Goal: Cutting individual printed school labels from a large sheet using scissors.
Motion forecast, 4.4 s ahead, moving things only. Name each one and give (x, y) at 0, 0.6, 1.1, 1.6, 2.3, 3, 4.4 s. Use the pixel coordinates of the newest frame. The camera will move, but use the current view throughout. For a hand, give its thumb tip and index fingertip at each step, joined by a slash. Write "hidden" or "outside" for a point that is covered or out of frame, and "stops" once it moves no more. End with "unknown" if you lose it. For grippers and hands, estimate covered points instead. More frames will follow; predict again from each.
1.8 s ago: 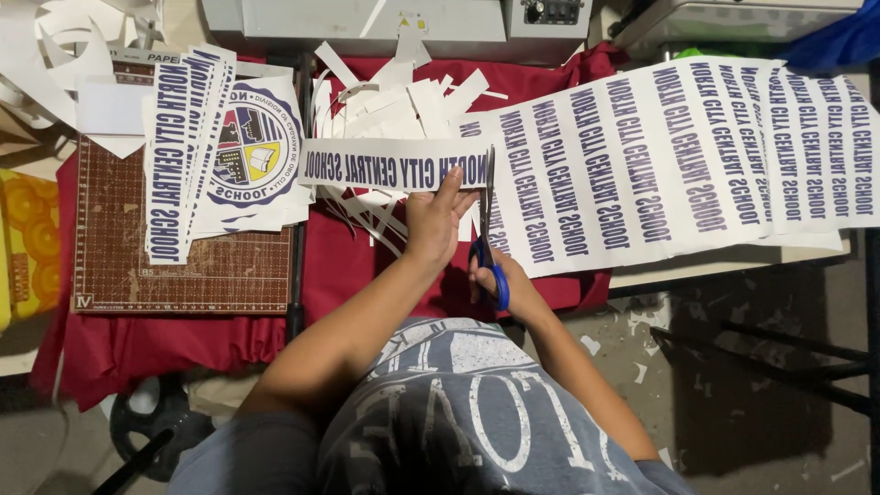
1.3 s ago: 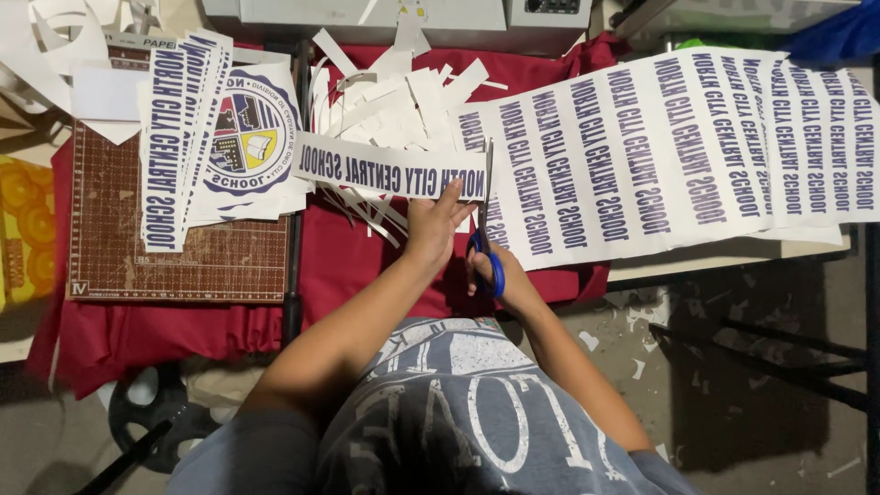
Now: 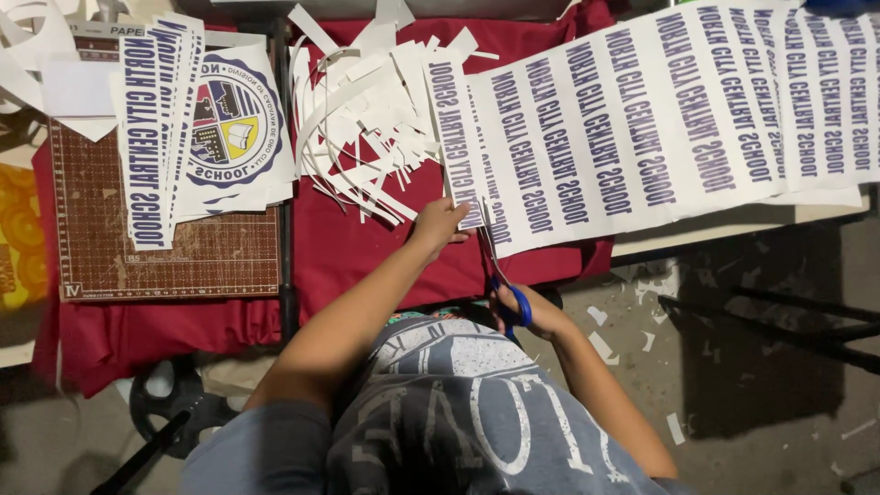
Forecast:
blue-handled scissors: (496, 271) (494, 274) (486, 257) (487, 254) (495, 250) (493, 248) (492, 242)
printed school name label strip: (455, 143) (456, 146) (462, 157) (465, 163) (470, 174) (472, 183) (470, 203)
left hand: (467, 206)/(472, 209) (466, 209)/(471, 213) (469, 221)/(471, 228) (471, 226)/(474, 232) (477, 238)/(481, 242) (476, 247)/(479, 253) (476, 266)/(478, 270)
right hand: (502, 289)/(492, 307) (490, 289)/(490, 309) (486, 270)/(479, 290) (485, 267)/(479, 287) (484, 264)/(475, 276) (485, 259)/(481, 278) (487, 253)/(483, 272)

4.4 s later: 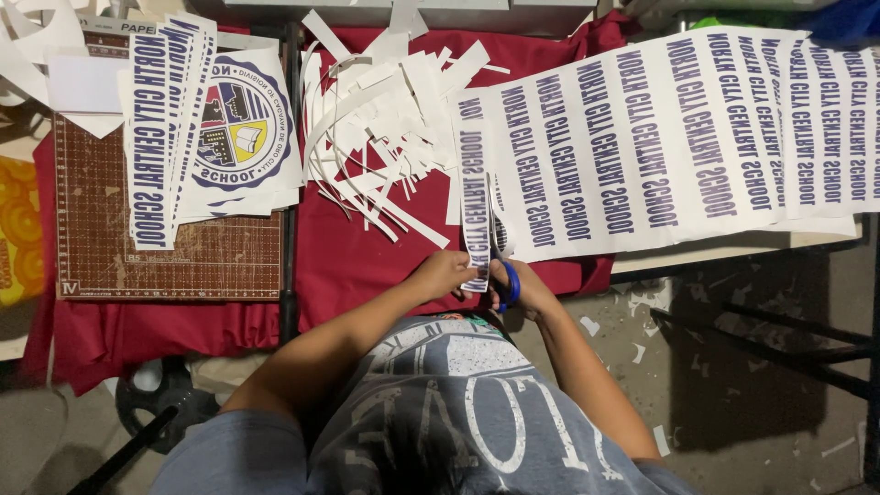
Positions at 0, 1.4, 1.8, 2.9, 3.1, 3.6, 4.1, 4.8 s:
blue-handled scissors: (496, 249) (496, 244) (497, 242) (496, 238) (496, 236) (498, 233) (540, 191) (510, 192)
printed school name label strip: (476, 209) (475, 229) (476, 234) (477, 240) (477, 242) (482, 242) (464, 231) (391, 202)
left hand: (479, 272)/(480, 276) (481, 291)/(473, 297) (479, 298)/(467, 302) (481, 308)/(472, 306) (482, 311)/(461, 306) (481, 314)/(457, 307) (411, 266)/(414, 268) (406, 198)/(391, 190)
right hand: (491, 259)/(486, 278) (489, 254)/(488, 273) (489, 254)/(489, 274) (487, 245)/(486, 268) (488, 243)/(485, 261) (488, 241)/(488, 263) (511, 210)/(515, 212) (487, 210)/(494, 211)

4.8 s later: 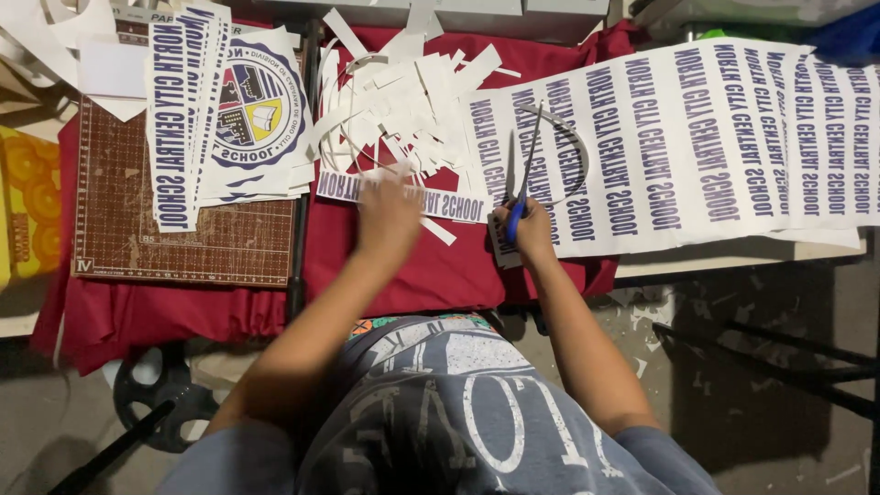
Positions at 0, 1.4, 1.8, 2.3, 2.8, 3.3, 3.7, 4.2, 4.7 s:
blue-handled scissors: (520, 193) (489, 251) (489, 243) (486, 241) (508, 236) (480, 220) (387, 189) (370, 202) (388, 203)
printed school name label strip: (401, 198) (405, 183) (404, 181) (395, 180) (368, 111) (124, 155) (136, 183) (129, 142) (165, 89)
left hand: (416, 195)/(402, 186) (481, 179)/(483, 174) (481, 179)/(483, 174) (475, 182)/(475, 180) (364, 138)/(356, 128) (168, 209)/(183, 183) (156, 252)/(134, 269) (185, 169)/(120, 134) (215, 107)/(160, 70)
right hand: (496, 210)/(504, 211) (482, 282)/(477, 277) (478, 269)/(479, 272) (474, 263)/(476, 271) (512, 245)/(492, 260) (480, 233)/(467, 250) (384, 217)/(391, 232) (365, 231)/(374, 246) (380, 229)/(390, 245)

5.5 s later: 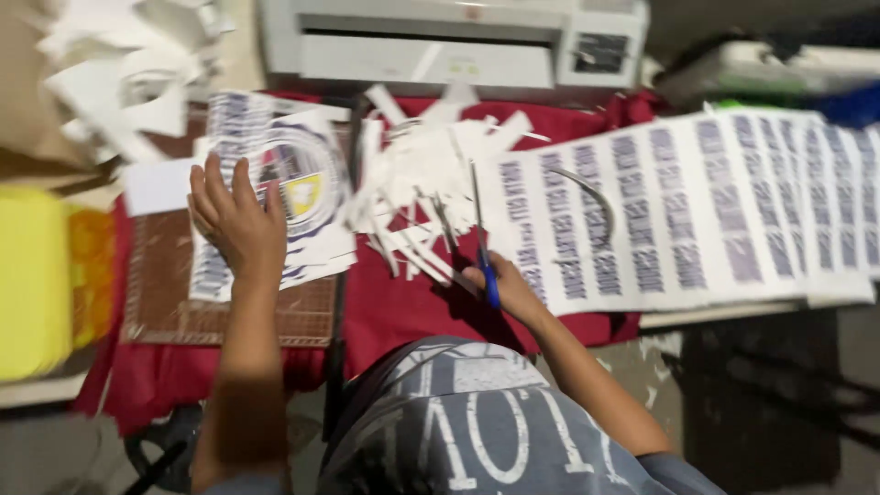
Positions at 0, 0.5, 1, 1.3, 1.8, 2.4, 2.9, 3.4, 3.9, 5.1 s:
blue-handled scissors: (483, 245) (629, 290) (646, 297) (650, 295) (632, 319) (649, 288) (646, 300) (643, 299) (638, 294) (548, 340)
printed school name label strip: (220, 186) (252, 189) stops
large printed label sheet: (619, 213) (619, 213) (619, 213) (619, 213) (636, 201) (638, 201) (633, 204) (629, 203) (627, 203) (631, 195)
thin curled paper offcut: (605, 206) (605, 206) (470, 167) (436, 167) stops
left hand: (279, 190)/(247, 166) (564, 279)/(576, 258) (444, 210)/(439, 189) (431, 250)/(424, 240) (528, 262)/(526, 233) (495, 235)/(479, 213) (511, 214)/(482, 174) (474, 195)/(457, 169) (514, 257)/(516, 256) (515, 267)/(511, 265)
right hand: (469, 270)/(478, 273) (603, 299)/(613, 304) (610, 303)/(628, 307) (619, 294)/(626, 298) (600, 324)/(607, 317) (604, 294)/(608, 283) (602, 310)/(602, 299) (601, 311)/(601, 302) (601, 311)/(600, 301) (547, 357)/(538, 366)

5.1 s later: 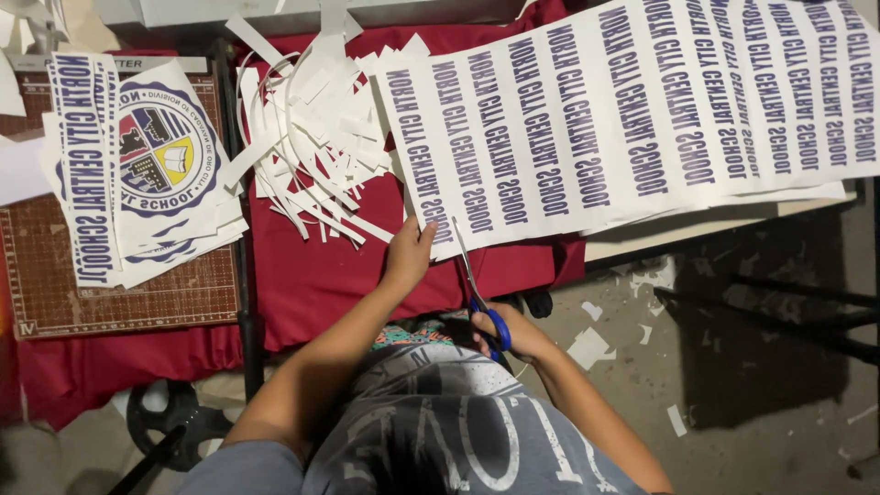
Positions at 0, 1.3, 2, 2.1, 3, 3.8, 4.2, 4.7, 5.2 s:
blue-handled scissors: (476, 296) (467, 259) (468, 239) (468, 238) (452, 219) (441, 231) (438, 213) (438, 208) (433, 204)
large printed label sheet: (553, 128) (566, 138) (576, 141) (575, 137) (575, 137) (553, 130) (550, 132) (539, 125) (528, 118)
left hand: (433, 223)/(431, 222) (436, 233)/(435, 234) (440, 236)/(434, 240) (433, 225)/(421, 230) (407, 179)/(389, 152) (398, 149)/(401, 164) (400, 156)/(399, 168) (395, 153)/(397, 155) (391, 150)/(393, 156)
right hand: (473, 314)/(470, 323) (463, 269)/(459, 286) (460, 249)/(457, 264) (460, 248)/(458, 262) (443, 230)/(441, 248) (431, 244)/(430, 259) (430, 226)/(427, 247) (441, 219)/(436, 248) (427, 217)/(432, 239)

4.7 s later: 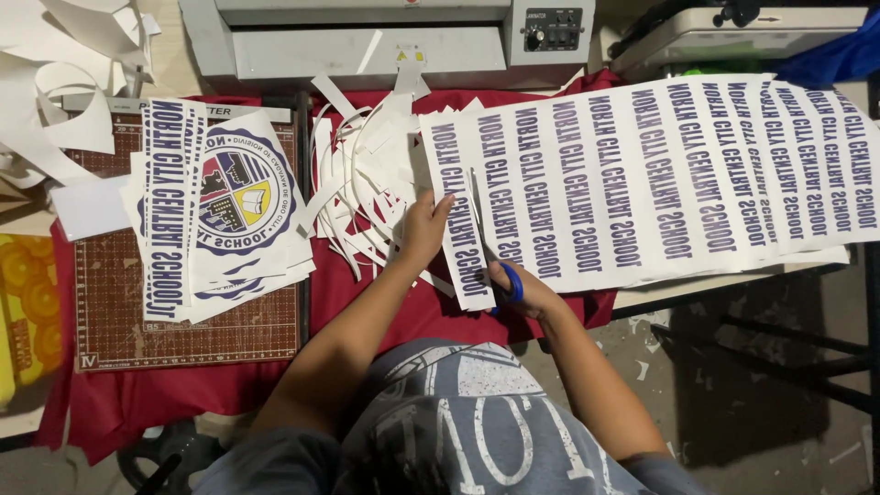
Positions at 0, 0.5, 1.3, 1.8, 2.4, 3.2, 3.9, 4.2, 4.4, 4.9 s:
blue-handled scissors: (488, 252) (482, 247) (475, 235) (477, 225) (473, 214) (580, 182) (476, 279) (481, 266) stops
printed school name label strip: (458, 213) (455, 212) (455, 223) (461, 234) (457, 234) (452, 209) (407, 204) stops
left hand: (452, 199)/(451, 200) (448, 195)/(447, 200) (448, 199)/(448, 198) (436, 185)/(439, 182) (435, 187)/(439, 182) (410, 190)/(436, 195) (453, 201)/(447, 188) (459, 205)/(456, 191) stops
right hand: (493, 263)/(481, 288) (478, 259)/(477, 279) (469, 244)/(462, 259) (472, 235)/(467, 254) (466, 223)/(462, 235) (535, 190)/(541, 177) (473, 309)/(465, 298) (481, 296)/(467, 292) (480, 294)/(466, 294) (474, 293)/(466, 301)

